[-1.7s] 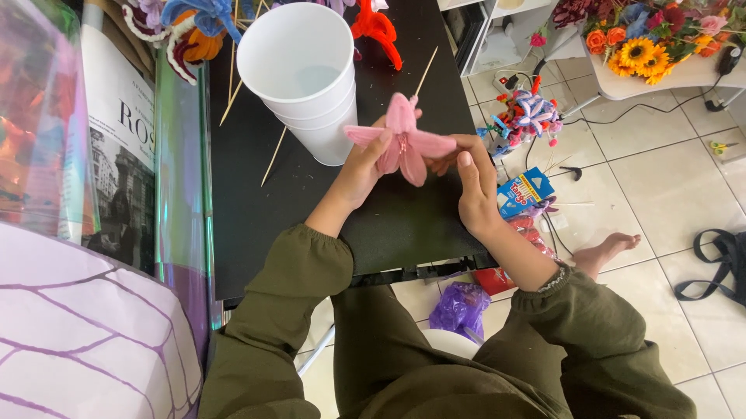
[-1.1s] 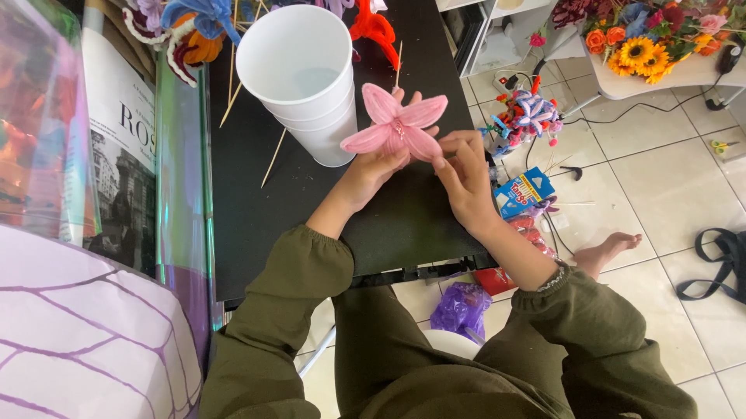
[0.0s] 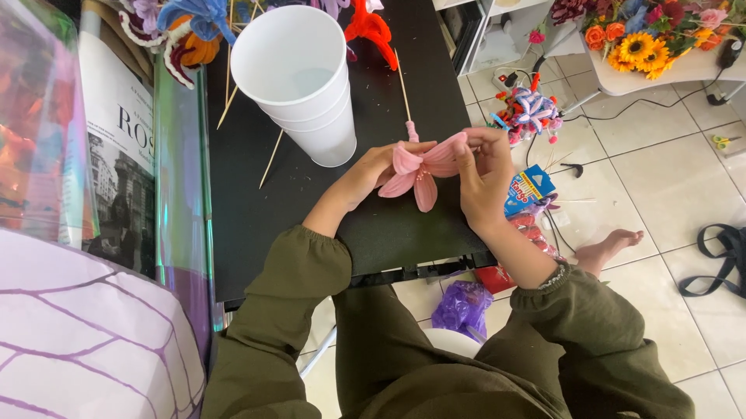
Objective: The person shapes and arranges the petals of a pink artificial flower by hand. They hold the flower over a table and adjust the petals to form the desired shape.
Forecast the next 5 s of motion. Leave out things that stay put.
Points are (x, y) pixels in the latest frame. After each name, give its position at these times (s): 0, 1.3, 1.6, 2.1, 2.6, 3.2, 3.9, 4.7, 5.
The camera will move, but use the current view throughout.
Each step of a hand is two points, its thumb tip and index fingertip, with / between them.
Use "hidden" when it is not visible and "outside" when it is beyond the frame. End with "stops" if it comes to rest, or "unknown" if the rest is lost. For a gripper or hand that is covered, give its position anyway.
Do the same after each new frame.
left hand: (400, 150)/(432, 138) (414, 157)/(414, 155) (418, 155)/(415, 149) (412, 151)/(412, 156) (414, 156)/(414, 155) stops
right hand: (463, 140)/(468, 129) (452, 156)/(472, 121) (424, 162)/(429, 147) (432, 154)/(436, 155) (424, 163)/(431, 157) (427, 158)/(433, 156) (428, 161)/(436, 157) stops

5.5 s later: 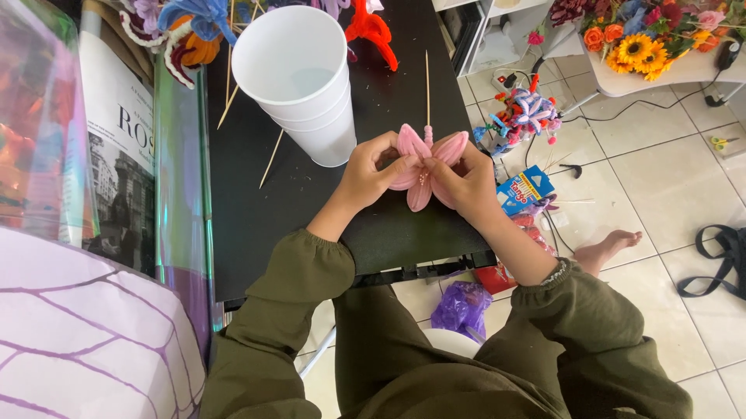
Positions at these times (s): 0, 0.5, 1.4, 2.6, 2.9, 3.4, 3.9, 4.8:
left hand: (417, 156)/(411, 162) (419, 159)/(410, 164) (411, 150)/(412, 147) (415, 164)/(411, 160) (414, 163)/(409, 164) (415, 158)/(406, 164) (416, 155)/(413, 154) (413, 156)/(413, 154)

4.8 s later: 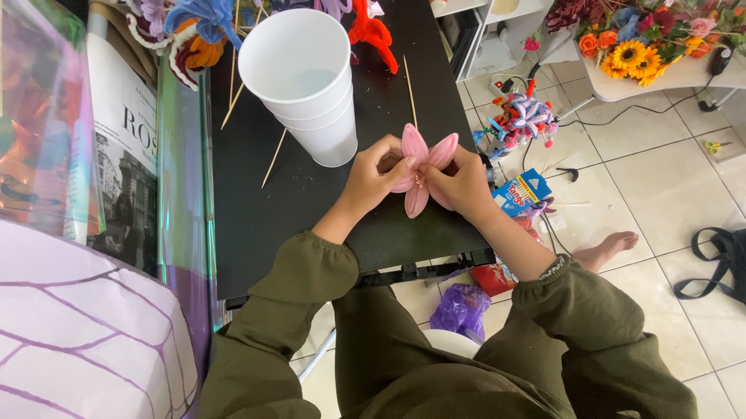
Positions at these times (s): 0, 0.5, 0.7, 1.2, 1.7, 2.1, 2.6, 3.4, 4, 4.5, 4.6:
pink pipe-cleaner flower on a wooden stick: (418, 171) (418, 174) (418, 178) (418, 180) (415, 172) (417, 146) (417, 140) (427, 121) (420, 124) stops
left hand: (413, 157)/(413, 154) (409, 154)/(407, 162) (410, 148)/(413, 147) (413, 154)/(412, 154) (404, 142)/(408, 146) (409, 135)/(407, 128) (407, 135)/(409, 122) (411, 136)/(409, 127) (407, 129)/(405, 110) (407, 126)/(408, 118) (406, 125)/(407, 119)
right hand: (424, 167)/(427, 163) (421, 169)/(427, 169) (417, 172)/(422, 167) (418, 172)/(426, 174) (415, 170)/(423, 163) (417, 99)/(423, 94) (436, 143)/(435, 148) (445, 125)/(445, 115) (436, 135)/(434, 126) stops

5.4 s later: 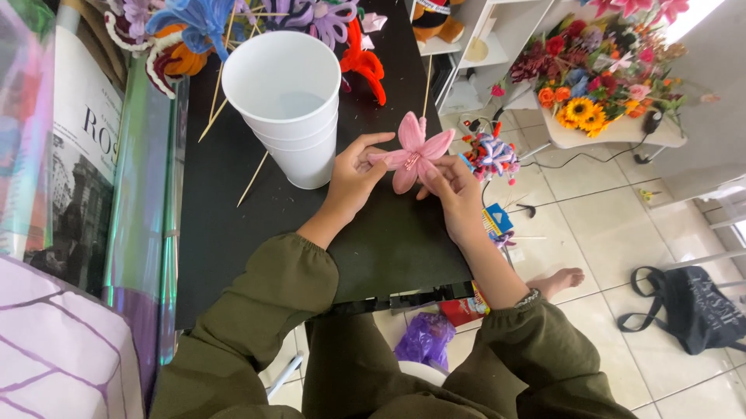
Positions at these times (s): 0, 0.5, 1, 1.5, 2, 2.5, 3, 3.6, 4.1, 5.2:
pink pipe-cleaner flower on a wooden stick: (414, 156) (412, 158) (407, 162) (415, 164) (423, 155) (424, 161) (425, 169) (423, 166) (417, 156) (401, 160)
left hand: (385, 160)/(390, 135) (404, 167)/(398, 149) (408, 170)/(402, 151) (407, 171)/(402, 145) (412, 174)/(407, 140) (411, 170)/(408, 132) (415, 177)/(421, 153) (408, 169)/(414, 149) (406, 167)/(414, 135) (406, 172)/(400, 141)
right hand: (428, 171)/(427, 160) (435, 165)/(431, 155) (422, 174)/(435, 149) (420, 174)/(423, 162) (421, 177)/(423, 168) (429, 173)/(426, 175) (424, 176)/(426, 180) (427, 175)/(424, 174) (431, 175)/(421, 173) (406, 194)/(402, 188)

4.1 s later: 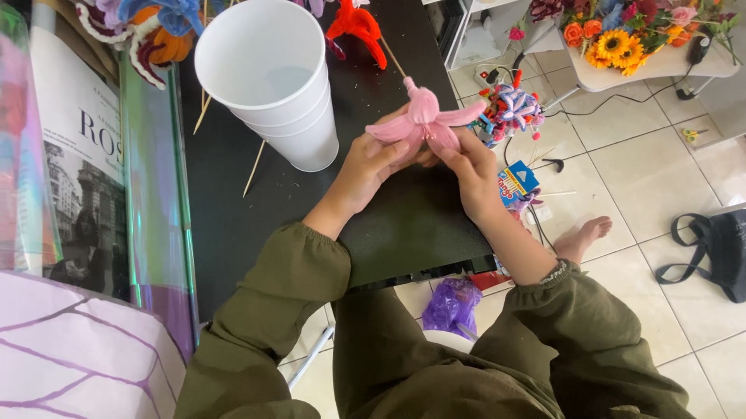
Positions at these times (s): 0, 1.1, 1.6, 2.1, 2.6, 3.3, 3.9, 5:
pink pipe-cleaner flower on a wooden stick: (424, 127) (408, 132) (404, 132) (401, 130) (402, 118) (402, 116) (398, 129) (400, 136)
left hand: (412, 142)/(418, 104) (413, 146)/(404, 111) (411, 142)/(398, 107) (408, 142)/(397, 106) (409, 149)/(390, 102) (390, 124)/(390, 105) (417, 151)/(398, 108) (415, 142)/(406, 105)
right hand: (441, 146)/(430, 144) (416, 169)/(412, 162) (408, 164)/(400, 163) (402, 165)/(399, 169) (409, 160)/(401, 167) (412, 155)/(406, 163) (405, 160)/(407, 176) (446, 148)/(466, 107)

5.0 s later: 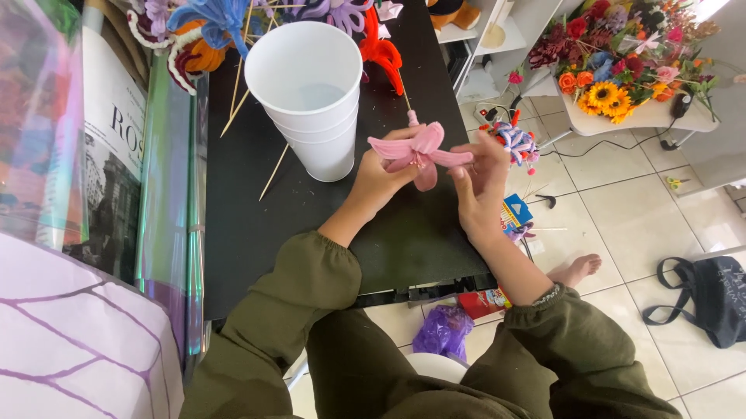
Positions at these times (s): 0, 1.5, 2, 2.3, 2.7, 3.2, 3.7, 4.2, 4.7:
pink pipe-cleaner flower on a wooden stick: (417, 155) (425, 139) (421, 136) (430, 134) (436, 142) (439, 143) (433, 145) (432, 149) (421, 129)
left hand: (429, 162)/(424, 128) (429, 164)/(427, 149) (420, 155)/(418, 141) (422, 151)/(414, 128) (419, 152)/(417, 126) (412, 147)/(405, 112) (435, 170)/(432, 135) (432, 167)/(431, 139) (427, 162)/(414, 120)
right hand: (459, 168)/(479, 133) (414, 183)/(416, 188) (428, 174)/(420, 174) (431, 172)/(425, 173) (428, 177)/(421, 177) (434, 174)/(421, 173) (416, 196)/(414, 186) (414, 194)/(413, 179) (426, 182)/(429, 159)

